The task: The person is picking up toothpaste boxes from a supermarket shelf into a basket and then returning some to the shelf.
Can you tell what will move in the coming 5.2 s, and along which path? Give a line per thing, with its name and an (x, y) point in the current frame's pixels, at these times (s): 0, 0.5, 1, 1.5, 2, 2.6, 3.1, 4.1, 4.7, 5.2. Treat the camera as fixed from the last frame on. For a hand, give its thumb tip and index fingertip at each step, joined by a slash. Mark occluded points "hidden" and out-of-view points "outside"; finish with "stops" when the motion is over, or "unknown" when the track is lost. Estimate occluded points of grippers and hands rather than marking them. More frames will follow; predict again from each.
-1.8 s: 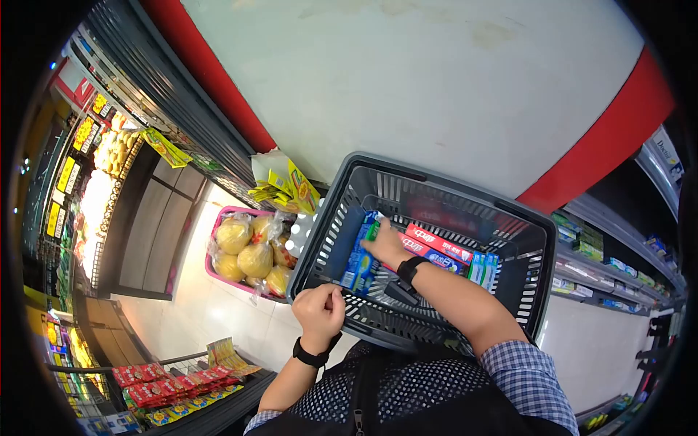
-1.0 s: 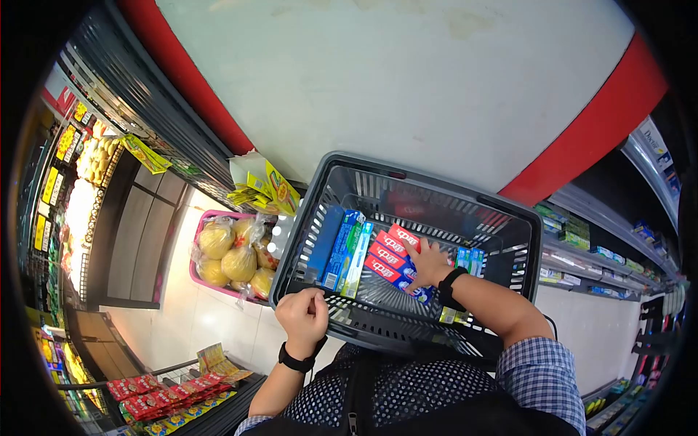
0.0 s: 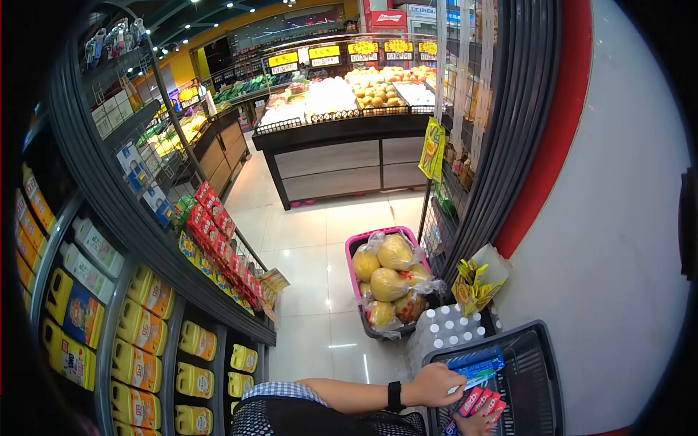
dark grey shopping basket: (496, 390) (506, 401) (507, 421) stops
bunch of green and blue Darlie toothpaste boxes: (478, 372) (478, 372) (478, 372) (478, 372) (478, 372) (478, 372) (478, 372) (478, 372) (472, 373) (481, 403)
bunch of red and blue Zhonghua toothpaste boxes: (476, 412) (480, 415) (489, 424) (488, 426) (486, 432) outside outside outside stops
right hand: (449, 419)/(492, 398) (458, 412)/(498, 397) (464, 416)/(497, 415) (467, 404)/(495, 390) (442, 421)/(463, 408) (488, 420)/(501, 423) (490, 425)/outside (478, 416)/(488, 414) (456, 367)/(473, 374) (471, 398)/(497, 395)

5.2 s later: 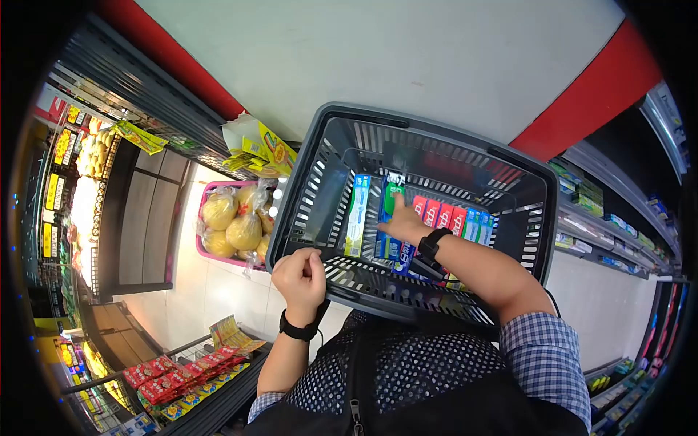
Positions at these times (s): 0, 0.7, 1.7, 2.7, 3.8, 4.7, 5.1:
dark grey shopping basket: (414, 218) (415, 220) (415, 218) (421, 220) (414, 217) (406, 211) (401, 209)
bunch of green and blue Darlie toothpaste boxes: (389, 215) (373, 215) (378, 220) (380, 223) (380, 223) (365, 222) (362, 219)
right hand: (378, 221)/(397, 189) (359, 239)/(347, 227) (373, 250)/(355, 226) (443, 247)/(408, 245) (406, 260)/(384, 236) (368, 219)/(362, 222) (377, 216)/(359, 219)

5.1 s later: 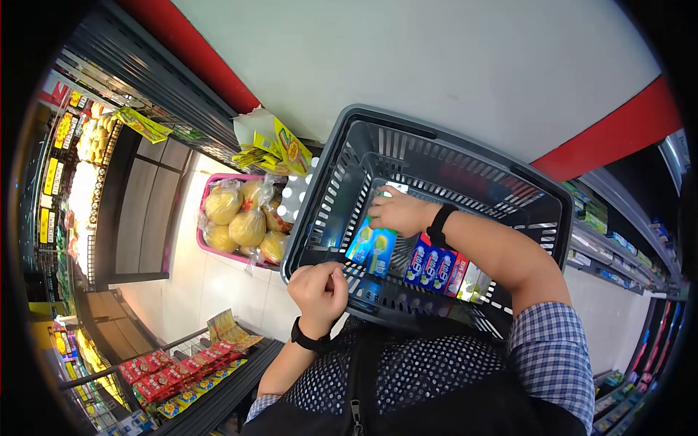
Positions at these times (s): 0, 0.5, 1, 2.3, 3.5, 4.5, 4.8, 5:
dark grey shopping basket: (428, 226) (430, 225) (452, 237) (452, 237) (450, 236) (446, 238) (435, 238) (432, 238)
bunch of green and blue Darlie toothpaste boxes: (378, 228) (374, 226) (456, 224) (613, 159) (610, 160) (612, 169) (621, 187) (621, 187)
left hand: (336, 264)/(340, 265) (335, 267)/(338, 266) (334, 265)/(336, 266) (322, 257)/(325, 259) (329, 262)/(332, 263) stops
right hand: (393, 224)/(375, 227) (376, 217)/(362, 216) (456, 225)/(435, 210) (612, 168)/(611, 129) (619, 179)/(617, 144) (616, 178)/(623, 135) (605, 217)/(605, 188) (493, 250)/(470, 231)

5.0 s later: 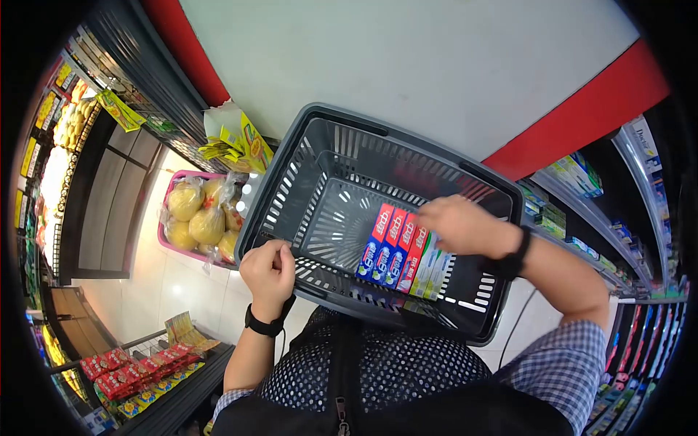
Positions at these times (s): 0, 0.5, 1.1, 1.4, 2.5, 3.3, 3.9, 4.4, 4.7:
dark grey shopping basket: (379, 223) (372, 223) (372, 222) (372, 222) hidden (369, 221) stops
bunch of red and blue Zhonghua toothpaste boxes: (393, 247) (391, 248) (388, 245) (375, 236) (369, 233) (373, 233) (368, 226) stops
right hand: (441, 240)/(418, 220) (426, 257)/(373, 253) (418, 254)/(365, 248) (400, 254)/(360, 233) (389, 260)/(350, 226) (384, 259)/(378, 251) (382, 241)/(362, 229) (379, 244)/(365, 231) (368, 217)/(364, 196)

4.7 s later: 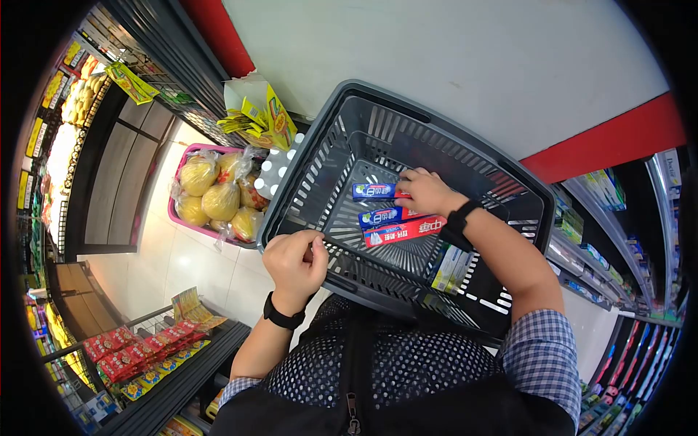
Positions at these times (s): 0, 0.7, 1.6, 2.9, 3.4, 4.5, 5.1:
bunch of red and blue Zhonghua toothpaste boxes: (399, 213) (403, 223) (402, 223) (392, 211) (400, 236) (405, 240) (403, 213)
right hand: (398, 205)/(395, 183) (417, 226)/(409, 206) (413, 231)/(393, 205) (391, 199)/(379, 167) (414, 242)/(398, 203) (414, 245)/(387, 219) (413, 219)/(379, 213)

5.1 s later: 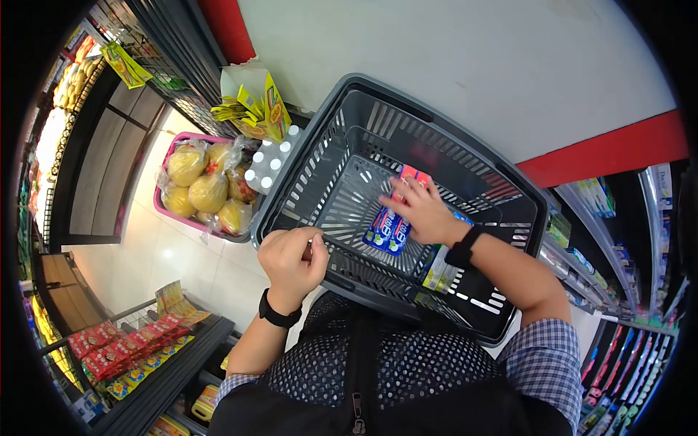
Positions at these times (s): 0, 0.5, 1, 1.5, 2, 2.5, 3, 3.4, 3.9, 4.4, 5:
dark grey shopping basket: (400, 209) (403, 207) (399, 205) (408, 207) (409, 210) (411, 212) (412, 212) (434, 225) (404, 216) (451, 240) (396, 213)
bunch of red and blue Zhonghua toothpaste boxes: (399, 210) (391, 206) (381, 203) (383, 209) (382, 205) (383, 207) (380, 195) (475, 239) (602, 267) (629, 250) (615, 211)
left hand: (316, 231)/(319, 236) (317, 230)/(320, 233) (316, 230)/(318, 233) (317, 230)/(320, 232) (317, 229)/(321, 232) (316, 231)/(320, 233) (316, 231)/(320, 231) (304, 229)/(308, 227) (255, 248)/(240, 232) (396, 324)/(359, 307) (321, 267)/(299, 250)
right hand: (409, 217)/(375, 209) (377, 209)/(418, 175) (388, 230)/(389, 177) (395, 239)/(400, 186) (400, 246)/(414, 199) (402, 240)/(424, 202) (411, 226)/(427, 188) (500, 258)/(497, 223) (613, 302)/(625, 295) (625, 277)/(642, 269) (619, 237)/(631, 212)

